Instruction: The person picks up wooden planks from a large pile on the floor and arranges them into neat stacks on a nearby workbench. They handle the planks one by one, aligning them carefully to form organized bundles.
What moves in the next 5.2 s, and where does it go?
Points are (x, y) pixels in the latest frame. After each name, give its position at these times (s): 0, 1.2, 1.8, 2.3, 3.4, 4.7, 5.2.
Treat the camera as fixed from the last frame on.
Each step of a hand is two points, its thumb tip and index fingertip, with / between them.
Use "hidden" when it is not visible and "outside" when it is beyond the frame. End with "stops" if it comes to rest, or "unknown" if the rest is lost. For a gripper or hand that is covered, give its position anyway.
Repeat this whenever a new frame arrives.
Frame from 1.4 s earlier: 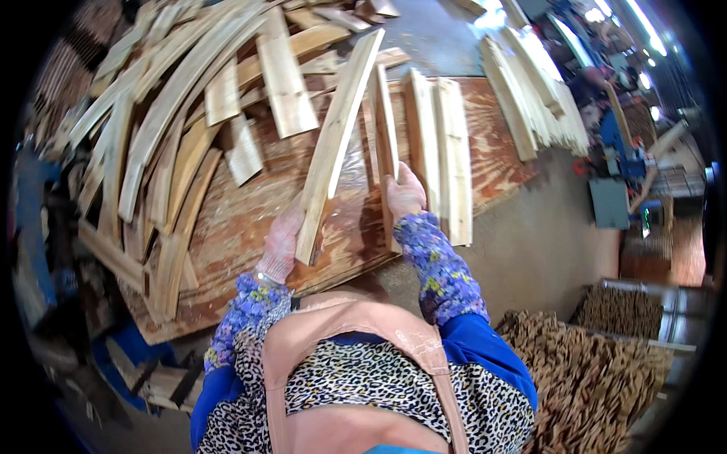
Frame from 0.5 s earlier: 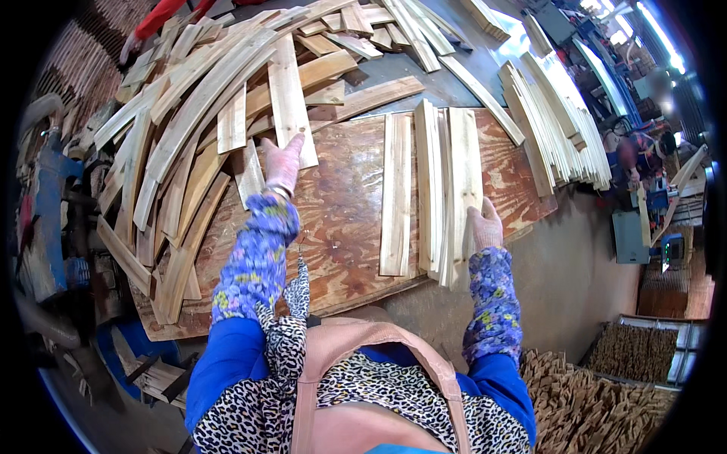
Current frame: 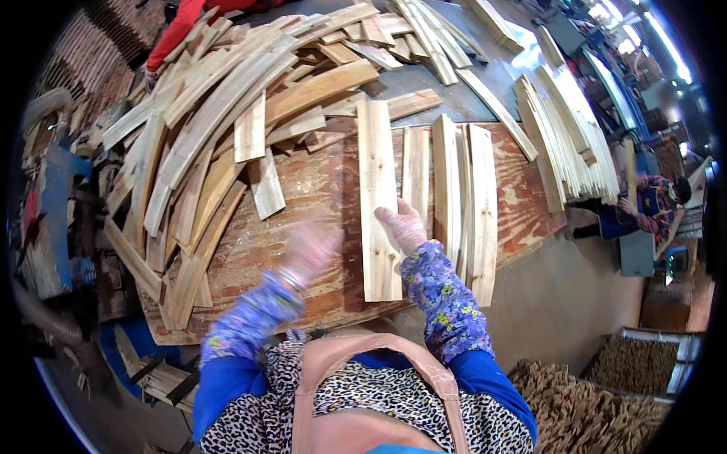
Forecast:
long pale knotted plank: (483, 213) (483, 213) (483, 213) (483, 213) (483, 213) (483, 213) (466, 215)
wide pale knotted plank: (378, 201) (343, 173) (365, 196) (361, 196) (374, 245) hidden hidden
long whitish plank: (210, 113) (357, 211) (368, 230) (368, 239) (361, 242) hidden hidden
whitish plank: hidden (230, 110) (237, 100) (208, 91) (347, 228) (408, 200) (403, 213)
left hand: (339, 234)/(332, 220) (294, 200)/(288, 187) (198, 165)/(178, 138) (173, 159)/(163, 135) (360, 270)/(345, 245) (431, 208)/(402, 176) (419, 261)/(399, 238)
right hand: (376, 209)/(385, 199) (356, 228)/(358, 221) (376, 249)/(383, 241) (374, 255)/(383, 245) (369, 274)/(370, 267) (477, 226)/(493, 207) (481, 204)/(463, 212)

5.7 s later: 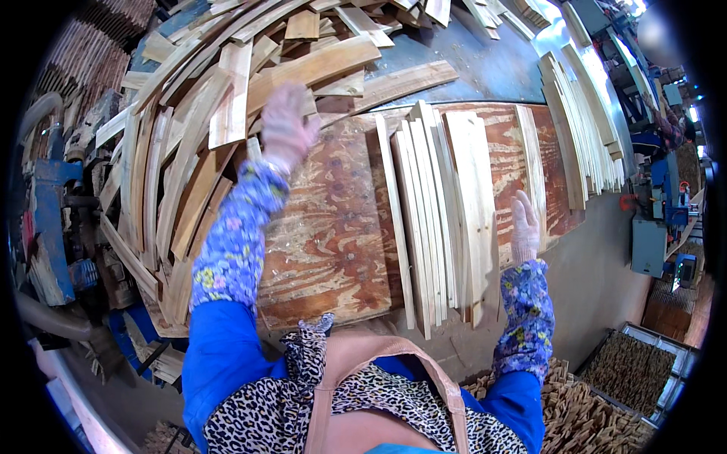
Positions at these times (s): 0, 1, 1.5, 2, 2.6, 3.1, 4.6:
wide golden plank: (312, 66) (341, 221) (363, 255) (390, 248) (385, 246) (380, 244) (398, 214)
pink-streaked pale plank: (231, 94) (242, 84) (285, 203) (315, 233) (355, 235) (331, 220) hidden
left hand: (319, 117)/(300, 85) (230, 97)/(217, 102) (285, 284)/(276, 271) (323, 307)/(324, 299) (363, 308)/(332, 281) (338, 293)/(351, 277) (344, 246)/(336, 230)
right hand: (514, 204)/(518, 192) (348, 245)/(356, 230) (373, 269)/(369, 248) (401, 263)/(405, 243) (360, 268)/(360, 248) (370, 265)/(378, 236) (396, 266)/(393, 241)

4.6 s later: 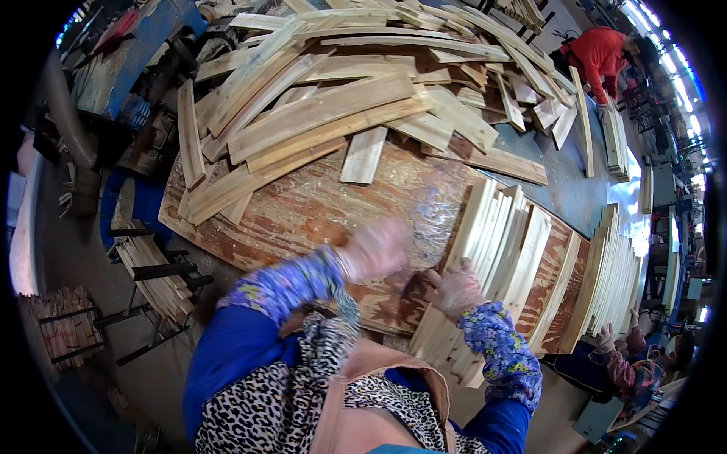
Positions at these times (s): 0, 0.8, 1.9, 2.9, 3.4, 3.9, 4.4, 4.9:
wide tan plank: (321, 116) (365, 195) (414, 211) (392, 228) hidden hidden hidden hidden
yellowish plank: (338, 132) (338, 132) (354, 214) (409, 238) (454, 266) (479, 262) (467, 272) (467, 272)
long tan plank: (264, 182) (264, 182) (264, 182) (357, 222) (429, 268) (444, 262) (430, 254) (430, 254)
light brown plank: (190, 133) (190, 133) (190, 133) (190, 133) (190, 133) (190, 133) (179, 133) (229, 150)
left hand: (404, 255)/(404, 238) (338, 219)/(342, 199) (302, 230)/(299, 203) (335, 249)/(346, 242) (419, 288)/(424, 272) (418, 294)/(423, 287) (210, 164)/(178, 155) (234, 239)/(243, 216)
right hand: (429, 296)/(436, 276) (357, 214)/(363, 210) (358, 239)/(368, 232) (403, 259)/(411, 252) (441, 295)/(448, 290) (450, 288)/(476, 276) (367, 282)/(385, 261) (229, 183)/(245, 172)

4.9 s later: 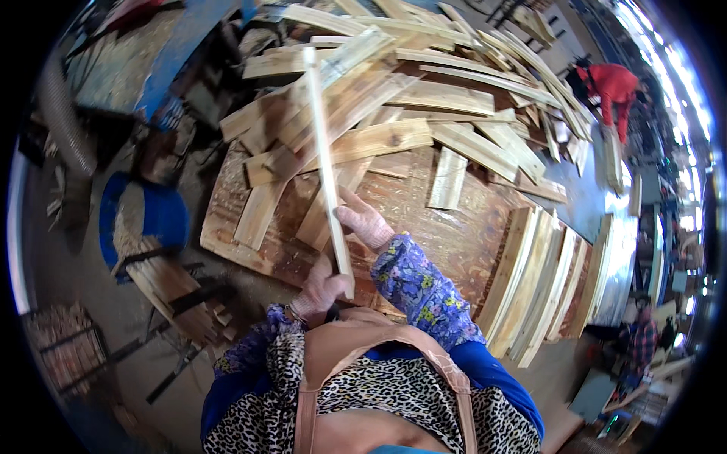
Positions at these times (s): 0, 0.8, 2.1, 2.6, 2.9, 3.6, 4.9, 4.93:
light brown plank: (327, 173) (510, 255) (485, 271) (499, 255) hidden hidden hidden hidden
orange-brown plank: (342, 121) (367, 146) (539, 276) stops
pale pinkish plank: (358, 113) hidden (451, 208) (464, 232) (490, 269) (503, 254) hidden hidden
golden knotted plank: (358, 145) (358, 145) (358, 145) (358, 145) (358, 145) (404, 155) (451, 256) (450, 257)
left hand: (346, 273)/(343, 245) (336, 214)/(345, 210) (391, 275)/(395, 243) (427, 291)/(424, 268) (465, 323)/(464, 306) (379, 203)/(363, 195) (428, 284)/(430, 274) (425, 282)/(428, 273)
right hand: (335, 212)/(336, 195) (493, 291)/(512, 280) (510, 303)/(527, 294) (479, 283)/(481, 262) (487, 289)/(499, 271) (470, 277)/(484, 259) (435, 277)/(436, 269) (435, 278)/(437, 269)

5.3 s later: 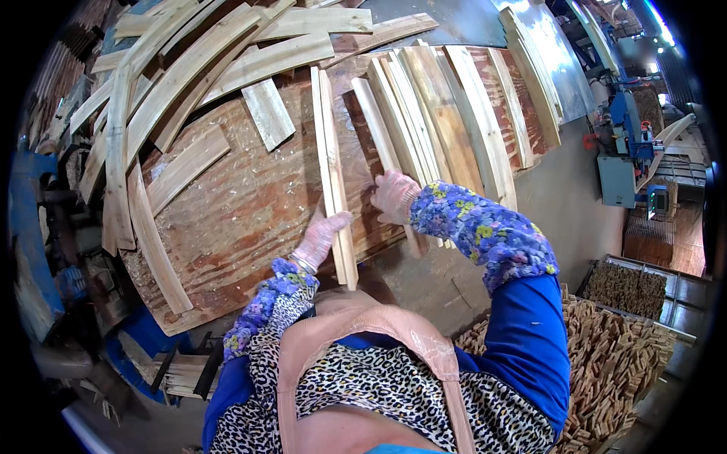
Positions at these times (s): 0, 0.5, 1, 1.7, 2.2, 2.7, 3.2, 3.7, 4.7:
short pale board: (268, 113) (268, 113) (268, 113) (268, 113) (268, 113) (268, 113) (268, 113) (268, 113) (236, 95)
golden knotted plank: (338, 179) (379, 168) (482, 116) (496, 113) stops
beige plank: (384, 153) (401, 142) hidden hidden hidden hidden hidden hidden hidden
pale grey knotted plank: (118, 148) (118, 148) (118, 148) (118, 148) (120, 157) (238, 164) (390, 151) (379, 146) (379, 146)
broad pale plank: (270, 62) (270, 62) (270, 62) (270, 62) (270, 62) (270, 62) (270, 62) (344, 38) (310, 59)
left hand: (348, 214)/(344, 197) (401, 217)/(400, 196) (407, 192)/(393, 163) (287, 138)/(284, 125) (142, 220)/(112, 223) (307, 230)/(280, 202) (311, 131)/(304, 113) (295, 76)/(297, 37) (271, 130)/(238, 111)
right hand: (384, 216)/(385, 197) (395, 189)/(401, 166) (497, 129)/(495, 122) (390, 178)/(380, 158) (396, 183)/(389, 162) (378, 159)/(392, 123) (396, 175)/(400, 140) (389, 169)/(396, 138) (386, 172)/(396, 137)

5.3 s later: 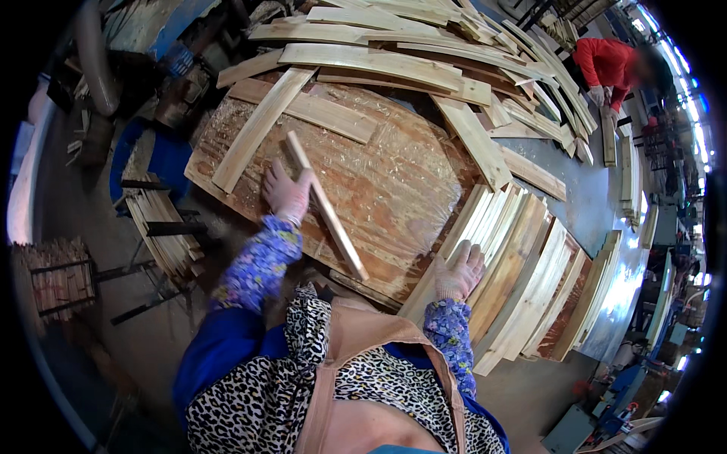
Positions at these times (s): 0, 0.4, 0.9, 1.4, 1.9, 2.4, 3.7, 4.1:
short pale board: (327, 205) (340, 197) (310, 173) (330, 196) (379, 189) (504, 115) (119, 245) (150, 251)
broad pale plank: (473, 140) (473, 140) (481, 115) (454, 124) (473, 118) (537, 156) (145, 282) hidden
left hand: (307, 175)/(277, 160) (359, 205)/(318, 179) (316, 220)/(301, 186) (309, 234)/(307, 201) (333, 217)/(339, 183) (465, 161)/(479, 105) (134, 255)/(135, 249) (160, 267)/(157, 261)
right hand: (439, 259)/(470, 243) (410, 162)/(428, 146) (431, 111)/(439, 94) (455, 146)/(476, 118) (474, 131)/(487, 128) (514, 134)/(485, 135) (155, 280)/(149, 253) (171, 276)/(175, 259)

